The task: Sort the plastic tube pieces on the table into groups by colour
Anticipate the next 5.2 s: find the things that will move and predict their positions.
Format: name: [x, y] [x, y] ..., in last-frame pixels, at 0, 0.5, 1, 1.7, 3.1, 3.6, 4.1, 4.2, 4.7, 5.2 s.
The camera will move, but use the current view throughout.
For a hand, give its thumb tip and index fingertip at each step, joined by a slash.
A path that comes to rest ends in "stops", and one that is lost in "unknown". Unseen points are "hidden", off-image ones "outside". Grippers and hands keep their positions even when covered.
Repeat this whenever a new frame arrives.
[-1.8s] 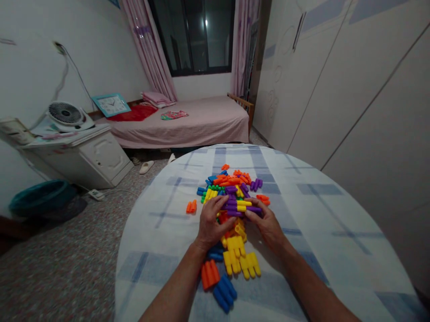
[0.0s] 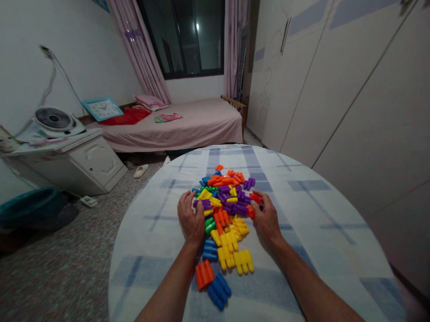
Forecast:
yellow tube piece: [243, 261] [243, 261] [243, 261] [243, 261] [243, 261] [243, 261] [243, 261] [243, 261] [243, 261] [250, 246]
purple tube piece: [204, 205] [207, 204] [208, 206] [206, 209] [203, 197] [200, 198] [217, 199] [222, 198] [251, 218] [259, 221]
pile of colourful tube pieces: [225, 207] [223, 204] [223, 209] [222, 214] [227, 216] [228, 218] [233, 215] [234, 214] [241, 218] [234, 216]
left hand: [199, 202]/[197, 192] [198, 199]/[197, 192] [196, 198]/[197, 192] [192, 198]/[196, 191] [193, 198]/[200, 195] [201, 199]/[198, 193] [220, 203]/[215, 194] [223, 204]/[219, 193] [249, 235]/[249, 216] [247, 252]/[251, 227]
right hand: [254, 201]/[253, 191] [233, 174]/[232, 168] [208, 172]/[211, 173] [226, 231]/[218, 216] [255, 196]/[255, 190] [256, 196]/[251, 193] [250, 200]/[246, 191] [250, 200]/[246, 191] [254, 198]/[248, 190] [256, 196]/[249, 190]

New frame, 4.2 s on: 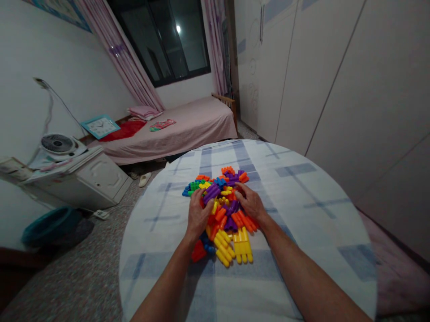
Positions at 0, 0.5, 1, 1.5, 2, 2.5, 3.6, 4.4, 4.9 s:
yellow tube piece: [243, 252] [243, 252] [238, 233] [225, 252] stops
purple tube piece: [211, 193] [236, 207] [244, 209] [244, 209] [244, 209] [244, 209] [244, 209] hidden hidden
pile of colourful tube pieces: [222, 207] [224, 208] [221, 207] [222, 206] [214, 205] hidden [219, 208] [225, 209] [226, 210]
left hand: [212, 199]/[208, 189] [233, 223]/[232, 206] [236, 238]/[236, 215] [209, 188]/[207, 182] [212, 180]/[206, 177] unknown
right hand: [236, 192]/[233, 184] [240, 189]/[235, 182] [242, 187]/[236, 182] stops

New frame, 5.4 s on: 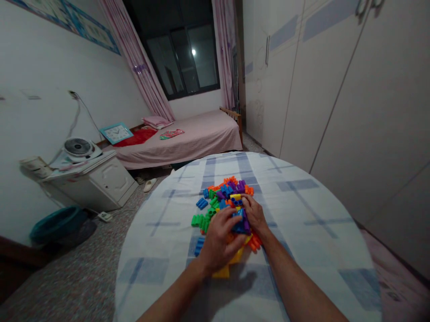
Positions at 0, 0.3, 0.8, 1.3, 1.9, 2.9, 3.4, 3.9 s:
left hand: [244, 238]/[244, 219] [242, 265]/[245, 244] [211, 215]/[215, 203] [227, 180]/[223, 184] [231, 202]/[232, 201] [190, 215]/[192, 210] stops
right hand: [244, 197]/[238, 196] [245, 197]/[239, 196] [253, 195]/[249, 191] [256, 194]/[253, 191] [254, 195]/[252, 191] [240, 198]/[236, 192] unknown

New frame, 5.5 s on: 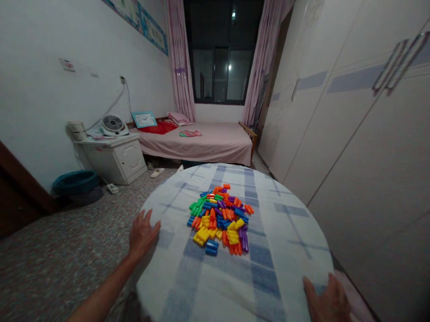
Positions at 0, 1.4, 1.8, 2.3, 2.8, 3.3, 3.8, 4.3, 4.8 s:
pile of colourful tube pieces: [220, 218] [220, 218] [220, 218] [220, 218] [220, 218] [213, 230] [212, 226] [213, 226] [213, 220]
left hand: [159, 219]/[153, 210] [120, 281]/[127, 275] [117, 285]/[124, 278] [107, 283]/[105, 277] [172, 311]/[183, 248] [204, 253]/[202, 229] [198, 222]/[195, 201] [194, 271]/[197, 225] [209, 221]/[211, 206]

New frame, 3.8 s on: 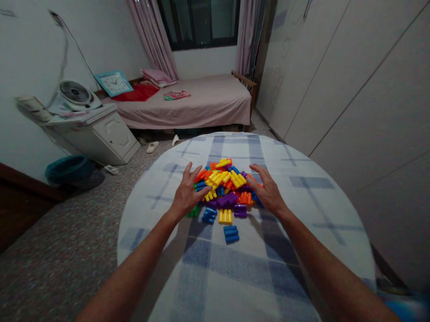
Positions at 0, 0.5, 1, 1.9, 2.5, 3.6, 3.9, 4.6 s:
pile of colourful tube pieces: [223, 188] [223, 188] [224, 183] [224, 185] [222, 185] [224, 191] [224, 190] [224, 178]
left hand: [210, 187]/[202, 167] [213, 227]/[208, 190] [220, 184]/[219, 169] [228, 219]/[228, 200] [190, 185]/[186, 174] [215, 233]/[217, 196] [224, 248]/[224, 209] [216, 171]/[215, 161]
right hand: [248, 178]/[249, 167] [234, 219]/[237, 187] [224, 179]/[229, 165] [234, 214]/[224, 199] [254, 176]/[256, 168] [242, 236]/[240, 199] [234, 254]/[230, 213] [232, 163]/[230, 158]

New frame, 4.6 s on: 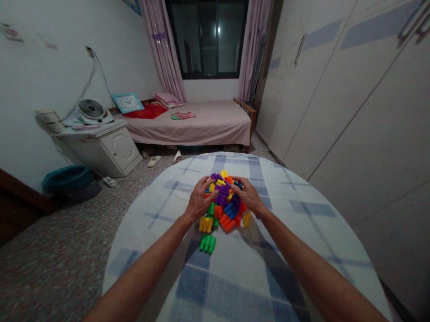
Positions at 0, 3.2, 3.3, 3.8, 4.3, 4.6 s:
pile of colourful tube pieces: [224, 199] [224, 204] [225, 206] [226, 213] stops
left hand: [217, 191]/[216, 181] [226, 170]/[220, 167] [231, 174]/[224, 172] [235, 200]/[236, 188] [196, 221]/[191, 204] [199, 211]/[194, 201]
right hand: [232, 184]/[231, 179] [262, 202]/[258, 200] stops

